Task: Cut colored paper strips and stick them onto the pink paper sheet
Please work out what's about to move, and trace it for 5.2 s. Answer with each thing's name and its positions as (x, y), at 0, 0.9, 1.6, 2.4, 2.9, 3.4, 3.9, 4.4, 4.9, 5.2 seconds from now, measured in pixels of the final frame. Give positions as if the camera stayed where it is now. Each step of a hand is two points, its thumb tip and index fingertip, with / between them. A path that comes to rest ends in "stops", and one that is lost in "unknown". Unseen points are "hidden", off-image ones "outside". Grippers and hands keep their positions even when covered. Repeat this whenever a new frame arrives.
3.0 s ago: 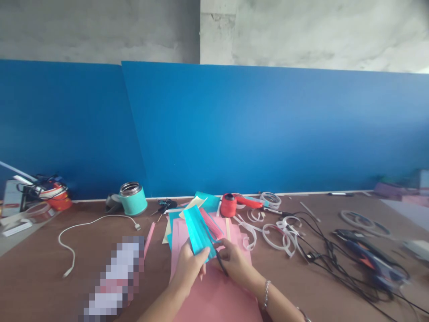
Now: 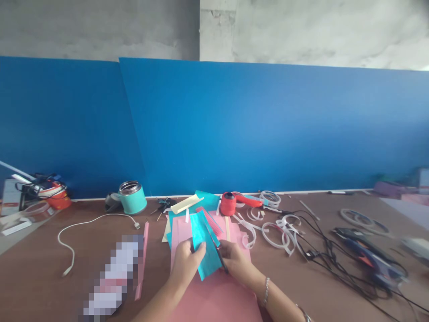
teal paper piece: (204, 245) (205, 245) (205, 245) (204, 251) (205, 251) (207, 253) (207, 254) (208, 255) (197, 246) (192, 248)
narrow teal paper strip: (211, 231) (211, 231) (211, 230) (212, 235) (214, 234) (213, 236) (214, 237) (216, 237) (215, 235) (215, 242)
left hand: (205, 242)/(207, 249) (205, 241)/(208, 243) (205, 241)/(208, 241) (204, 238)/(205, 239) (205, 239)/(206, 243) (205, 241)/(207, 244) (206, 242)/(210, 244) (206, 242)/(208, 246) (195, 237)/(195, 232) (183, 235)/(177, 219)
right hand: (210, 260)/(213, 257) (211, 261)/(211, 256) (212, 260)/(214, 256) (210, 261)/(209, 256) (212, 259)/(212, 254) (212, 260)/(212, 256) (212, 260)/(212, 254) (213, 259)/(214, 254) (215, 258)/(211, 242) (221, 266)/(216, 244)

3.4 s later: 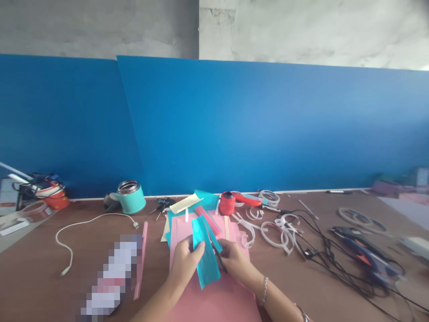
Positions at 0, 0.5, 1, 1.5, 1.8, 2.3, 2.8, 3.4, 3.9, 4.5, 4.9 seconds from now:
teal paper piece: (206, 252) (206, 254) (207, 254) (196, 246) (191, 247) (182, 230) (155, 240) (155, 240) (100, 235) (196, 232) (205, 228)
black-handled scissors: (217, 253) (217, 253) (217, 253) (216, 252) (220, 256) (230, 246) (228, 254) (242, 230) (241, 227) (231, 238) (221, 235)
narrow teal paper strip: (212, 235) (214, 236) (215, 236) (214, 234) (214, 241) (209, 235) (211, 241) (216, 252) (203, 255) stops
left hand: (205, 241)/(206, 244) (206, 242)/(209, 243) (205, 241)/(207, 246) (194, 237)/(194, 231) (182, 234)/(176, 218) (194, 252)/(200, 252) (212, 266)/(224, 247) (201, 251)/(209, 250) (101, 232)/(103, 228) (202, 229)/(199, 221) (210, 237)/(210, 239)
right hand: (211, 260)/(212, 255) (211, 260)/(211, 254) (212, 258)/(213, 253) (214, 257)/(211, 241) (221, 265)/(215, 244) (227, 254)/(226, 238) (236, 262)/(223, 255) (246, 237)/(243, 234) (244, 236)/(241, 232) (223, 241)/(224, 230) (218, 244)/(217, 233)

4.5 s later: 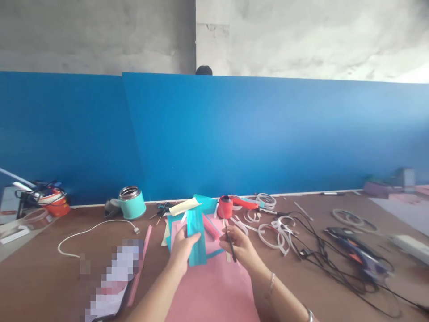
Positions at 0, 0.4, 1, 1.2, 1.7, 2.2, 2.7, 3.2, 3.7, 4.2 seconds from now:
teal paper piece: (196, 235) (204, 231) (192, 220) (187, 221) (206, 229) (193, 225) (196, 223) stops
black-handled scissors: (229, 241) (220, 238) (218, 247) (217, 248) (220, 252) (216, 249) (216, 252) (216, 252) (213, 252) (211, 253)
left hand: (201, 233)/(199, 225) (209, 240)/(210, 242) (195, 230)/(196, 236) (197, 229)/(200, 234) (208, 238)/(209, 249) (198, 232)/(204, 237) (198, 231)/(204, 237) (196, 230)/(195, 245) (194, 229)/(192, 238) (198, 230)/(195, 237)
right hand: (222, 244)/(223, 233) (217, 247)/(216, 236) (212, 251)/(214, 254) (215, 251)/(211, 256) (211, 254)/(213, 257) (213, 256)/(209, 258) (217, 255)/(208, 261) (208, 258)/(209, 255) (206, 263)/(208, 262) (204, 262)/(207, 263)

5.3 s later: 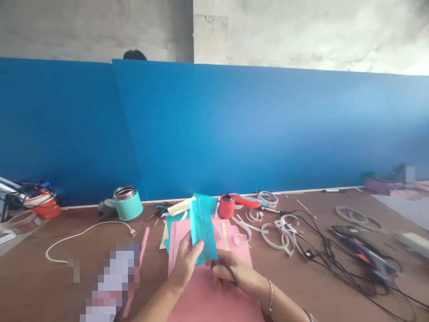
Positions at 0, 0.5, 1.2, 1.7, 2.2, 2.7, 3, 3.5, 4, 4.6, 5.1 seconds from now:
teal paper piece: (203, 232) (194, 223) (196, 230) (198, 228) (200, 230) (186, 221) (188, 222) (194, 237) (206, 247) (188, 221) (193, 221)
black-handled scissors: (219, 263) (214, 255) (217, 256) (217, 256) (218, 257) (216, 251) (216, 251) (218, 253) (222, 259) (215, 253) (215, 253)
left hand: (205, 239)/(208, 236) (196, 232)/(196, 233) (205, 236)/(206, 248) (206, 236)/(202, 252) (206, 238)/(204, 254) (194, 228)/(191, 247) (194, 228)/(193, 238) (205, 238)/(208, 245) (208, 242)/(213, 237) (195, 227)/(193, 237) (194, 226)/(195, 233)
right hand: (211, 271)/(209, 268) (211, 268)/(209, 264) (211, 262)/(211, 262) (211, 260)/(210, 261) (212, 261)/(212, 264) (212, 261)/(211, 260) (211, 263)/(210, 259) (211, 260)/(215, 261) (211, 265)/(210, 261) stops

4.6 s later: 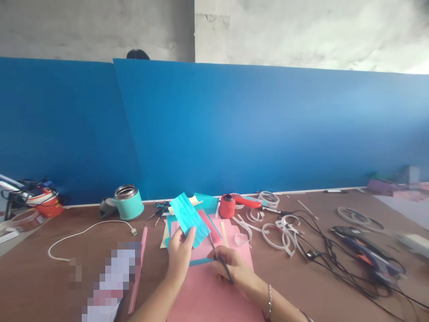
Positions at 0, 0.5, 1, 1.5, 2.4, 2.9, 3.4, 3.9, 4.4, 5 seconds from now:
teal paper piece: (189, 220) (193, 220) (195, 220) (195, 221) (194, 221) (194, 221) (194, 221) (194, 221) (193, 221) (198, 224)
left hand: (196, 227)/(193, 236) (195, 226)/(196, 233) (196, 227)/(195, 235) (196, 227)/(195, 236) (195, 226)/(196, 234) (195, 226)/(196, 233) (195, 226)/(196, 233) (195, 226)/(196, 233) (193, 223)/(184, 241) (197, 226)/(188, 243)

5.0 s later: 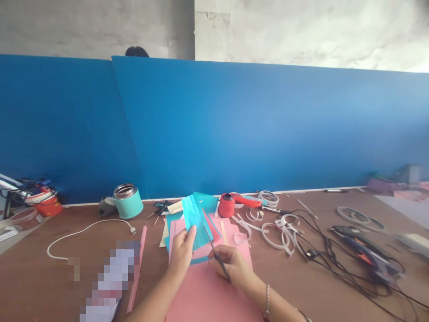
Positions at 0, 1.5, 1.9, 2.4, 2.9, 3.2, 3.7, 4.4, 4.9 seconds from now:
teal paper piece: (197, 223) (201, 227) (201, 227) (201, 228) (201, 228) (197, 233) (200, 235) stops
left hand: (196, 225)/(188, 242) (202, 227)/(197, 246) (202, 228)/(196, 246) (201, 227)/(196, 245) (201, 227)/(196, 246) (197, 224)/(196, 235) (202, 228)/(200, 240) (203, 229)/(204, 235) (204, 229)/(206, 234)
right hand: (208, 263)/(210, 260) (208, 259)/(210, 258) (208, 259)/(211, 258) (208, 259)/(210, 259) (208, 258)/(210, 258) (208, 265)/(208, 263) (211, 267)/(207, 263) (212, 266)/(208, 262) (216, 268)/(209, 264)

